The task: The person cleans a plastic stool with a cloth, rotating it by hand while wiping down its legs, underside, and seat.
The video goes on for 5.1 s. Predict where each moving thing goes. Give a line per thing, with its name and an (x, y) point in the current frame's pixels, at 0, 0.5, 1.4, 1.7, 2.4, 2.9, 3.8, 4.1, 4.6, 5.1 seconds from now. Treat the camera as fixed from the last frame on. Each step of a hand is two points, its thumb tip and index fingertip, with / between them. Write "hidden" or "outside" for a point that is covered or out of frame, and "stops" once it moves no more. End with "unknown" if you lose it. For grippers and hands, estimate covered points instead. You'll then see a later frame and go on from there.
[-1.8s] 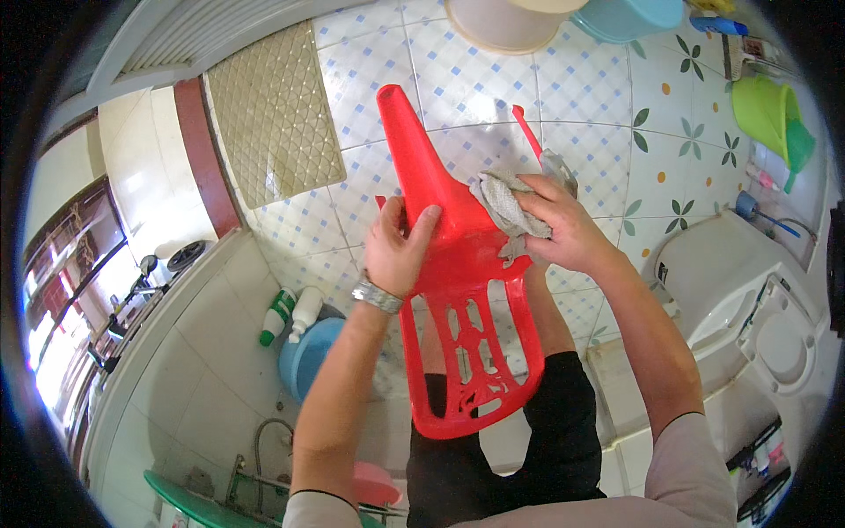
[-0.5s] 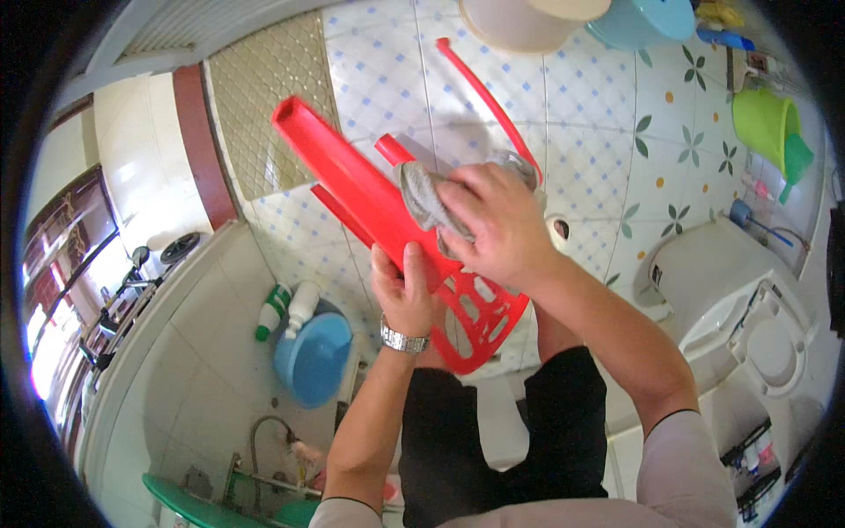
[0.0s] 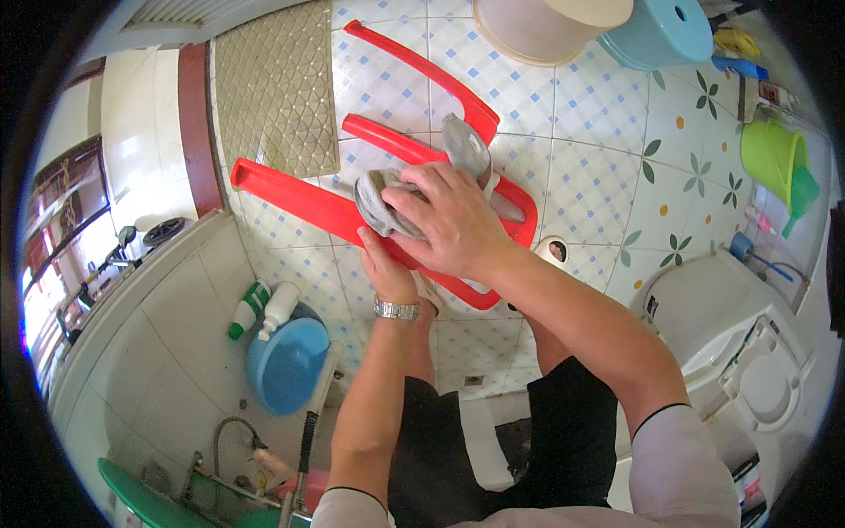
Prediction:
red plastic chair: (403, 231) (446, 212) (409, 222) (404, 222) (412, 204) (360, 213) (422, 208) (415, 191) (436, 189) (436, 186)
gray cloth: (385, 201) (474, 134) (421, 189) (414, 195) (451, 103) (389, 223) (263, 181) (269, 161) (297, 165) (293, 149)
left hand: (358, 228)/(388, 212) (403, 212)/(440, 225) (373, 226)/(411, 232) (371, 232)/(396, 222) (351, 238)/(376, 216) (343, 246)/(388, 193) (460, 213)/(415, 190) (461, 212)/(419, 194) (481, 216)/(441, 195) (481, 218)/(442, 200)
right hand: (403, 230)/(391, 193) (478, 131)/(484, 117) (459, 201)/(426, 197) (448, 209)/(422, 207) (453, 104)/(443, 97) (416, 261)/(393, 242) (292, 189)/(294, 181) (299, 166)/(295, 151) (324, 167)/(304, 151) (315, 147)/(305, 131)

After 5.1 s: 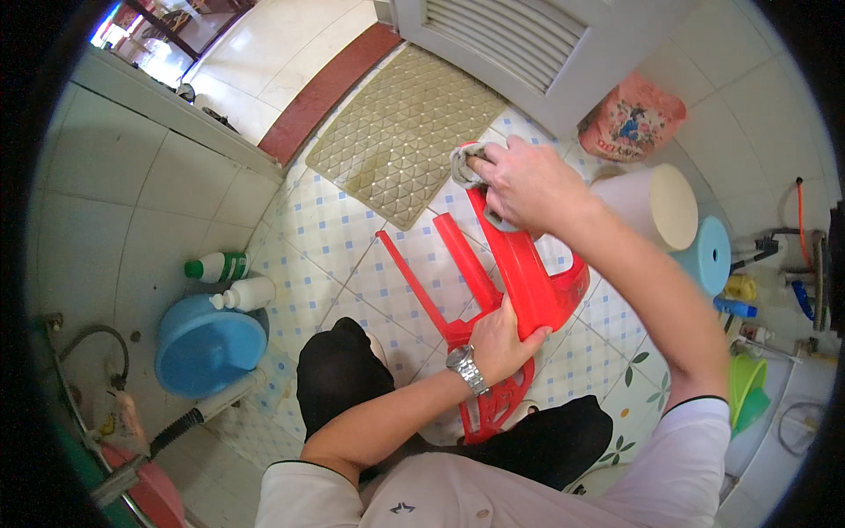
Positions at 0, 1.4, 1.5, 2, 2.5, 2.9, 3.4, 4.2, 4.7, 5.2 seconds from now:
red plastic chair: (526, 288) (523, 284) (524, 283) (524, 283) (523, 292) (507, 275) (510, 306) (520, 320) (499, 301) (485, 304)
gray cloth: (470, 169) (488, 186) (484, 182) (472, 192) (481, 193) (553, 296) (488, 222) (583, 350) (524, 310) (515, 302)
left hand: (548, 331)/(519, 302) (545, 326)/(518, 292) (547, 328)/(516, 294) (546, 327)/(519, 297) (542, 328)/(516, 293) (537, 352)/(514, 296) (537, 346)/(512, 297) (527, 357)/(513, 305) (495, 319)/(492, 306) (482, 321)/(479, 310)
right hand: (492, 184)/(489, 167) (492, 177)/(465, 160) (494, 179)/(475, 162) (476, 183)/(485, 174) (493, 193)/(488, 178) (542, 342)/(532, 304) (487, 205)/(482, 178) (600, 351)/(592, 328) (539, 315)/(533, 291) (526, 321)/(530, 307)

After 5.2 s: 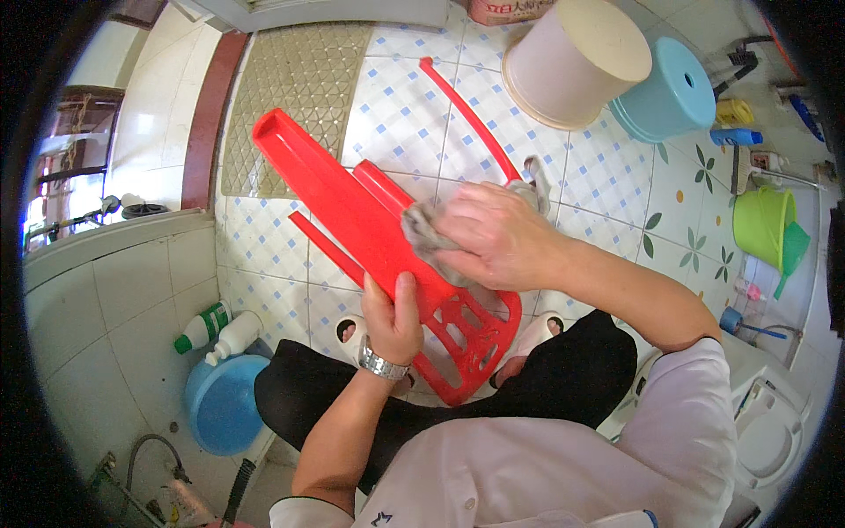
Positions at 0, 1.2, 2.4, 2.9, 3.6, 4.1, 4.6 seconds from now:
red plastic chair: (403, 251) (498, 273) (459, 251) (440, 244) (474, 270) stops
gray cloth: (430, 235) (642, 202) (426, 141) (464, 226) (609, 184) (536, 243) (578, 166)
left hand: (406, 273)/(402, 260) (447, 380)/(448, 334) (446, 261)/(447, 250) (434, 253)/(430, 235) (433, 260)/(433, 239) (421, 260)/(425, 243) (417, 264)/(422, 246)
right hand: (454, 252)/(454, 233) (670, 210)/(647, 185) (350, 64)/(378, 74) (470, 251)/(491, 236) (643, 146)/(633, 143) (546, 245)/(551, 232) (550, 119)/(549, 110)

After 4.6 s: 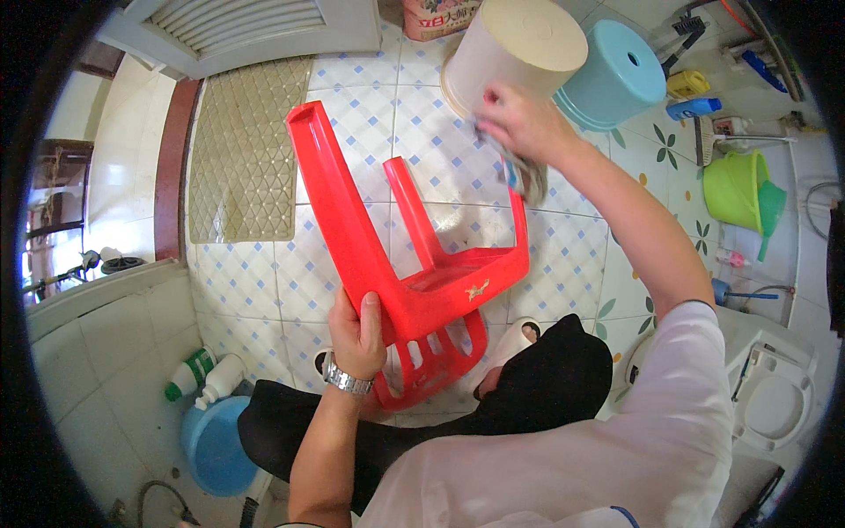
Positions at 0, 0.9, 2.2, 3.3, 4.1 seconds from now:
red plastic chair: (429, 293) (392, 326) (409, 309) (415, 311) (422, 298)
gray cloth: (520, 166) (412, 272) (450, 277) (449, 273) (501, 247)
left hand: (366, 293)/(369, 274) (322, 312)/(325, 293) (406, 336)/(382, 316) (409, 338)/(387, 313) (404, 338)/(374, 310)
right hand: (484, 123)/(482, 115) (442, 326)/(427, 305) (482, 318)/(444, 294) (491, 315)/(448, 294) (510, 252)/(501, 228)

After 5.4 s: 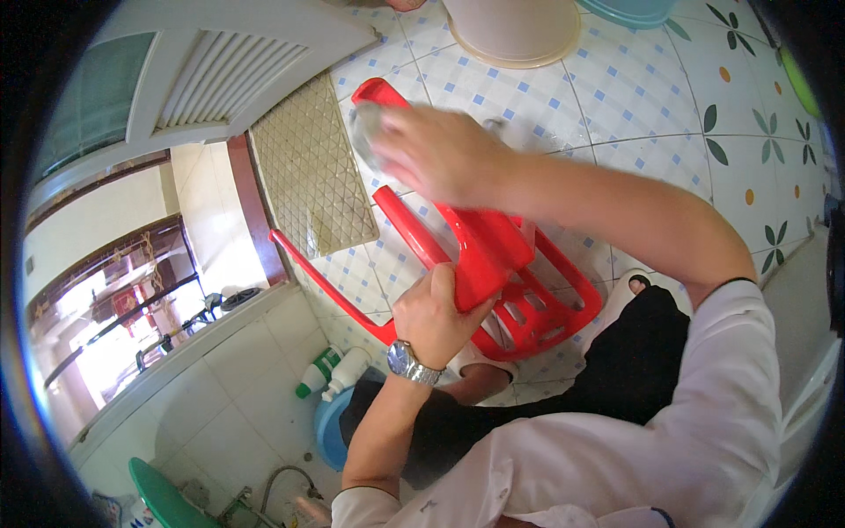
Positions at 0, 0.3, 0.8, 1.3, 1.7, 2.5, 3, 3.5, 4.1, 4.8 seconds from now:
red plastic chair: (486, 257) (484, 271) (490, 252) (477, 234) (490, 243) (468, 248) (462, 191) (447, 231) (468, 240) (470, 235)
gray cloth: (372, 135) (453, 209) (418, 158) (505, 256) (403, 125) (426, 145) (587, 105) (506, 162) (502, 169) (500, 195)
left hand: (489, 295)/(454, 271) (504, 297)/(468, 275) (496, 296)/(461, 270) (493, 303)/(461, 277) (496, 299)/(460, 277) (465, 298)/(423, 279) (451, 262)/(404, 244) (378, 252)/(381, 233) (423, 248)/(431, 239) (426, 251)/(433, 241)
right hand: (391, 171)/(389, 152) (477, 247)/(469, 233) (443, 187)/(446, 176) (531, 276)/(527, 258) (390, 105)/(387, 93) (403, 101)/(398, 87) (572, 55)/(562, 53) (467, 197)/(461, 184) (509, 183)/(511, 178) (503, 235)/(509, 235)

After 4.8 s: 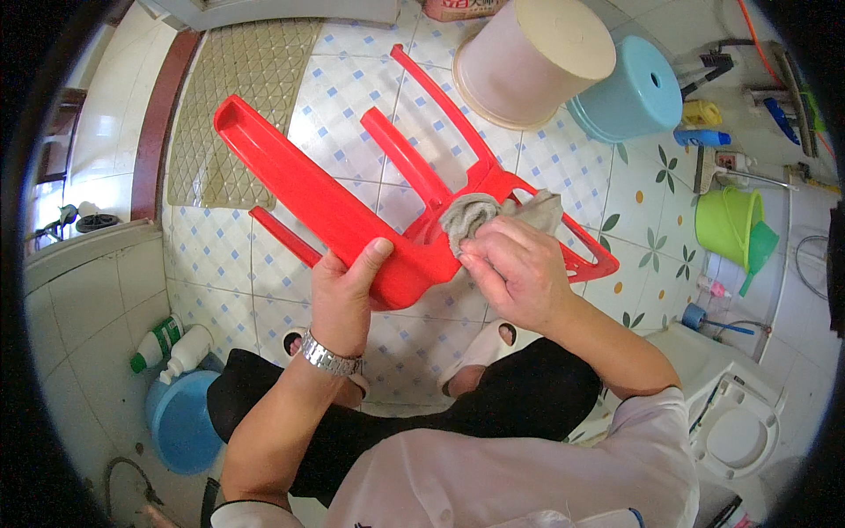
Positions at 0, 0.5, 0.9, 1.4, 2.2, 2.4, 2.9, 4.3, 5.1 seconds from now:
red plastic chair: (429, 240) (448, 230) (453, 222) (444, 231) (442, 238) (409, 222) (443, 224) (379, 206) (436, 249)
gray cloth: (482, 216) (498, 224) (549, 206) (489, 174) (522, 142) (499, 204) (297, 119) (397, 230) (580, 207)
left hand: (383, 240)/(382, 233) (384, 238)/(385, 234) (374, 242)/(376, 235) (385, 233)/(387, 226) (360, 218)/(393, 217) (324, 206)/(393, 185) (411, 219)/(437, 203) (406, 250)/(400, 206) (331, 232)/(333, 225)
right hand: (471, 251)/(474, 252) (507, 184)/(511, 185) (597, 145)/(571, 131) (471, 184)/(489, 139) (541, 118)/(545, 115) (506, 234)/(507, 173) (323, 143)/(285, 98) (420, 270)/(391, 242) (633, 206)/(632, 184)

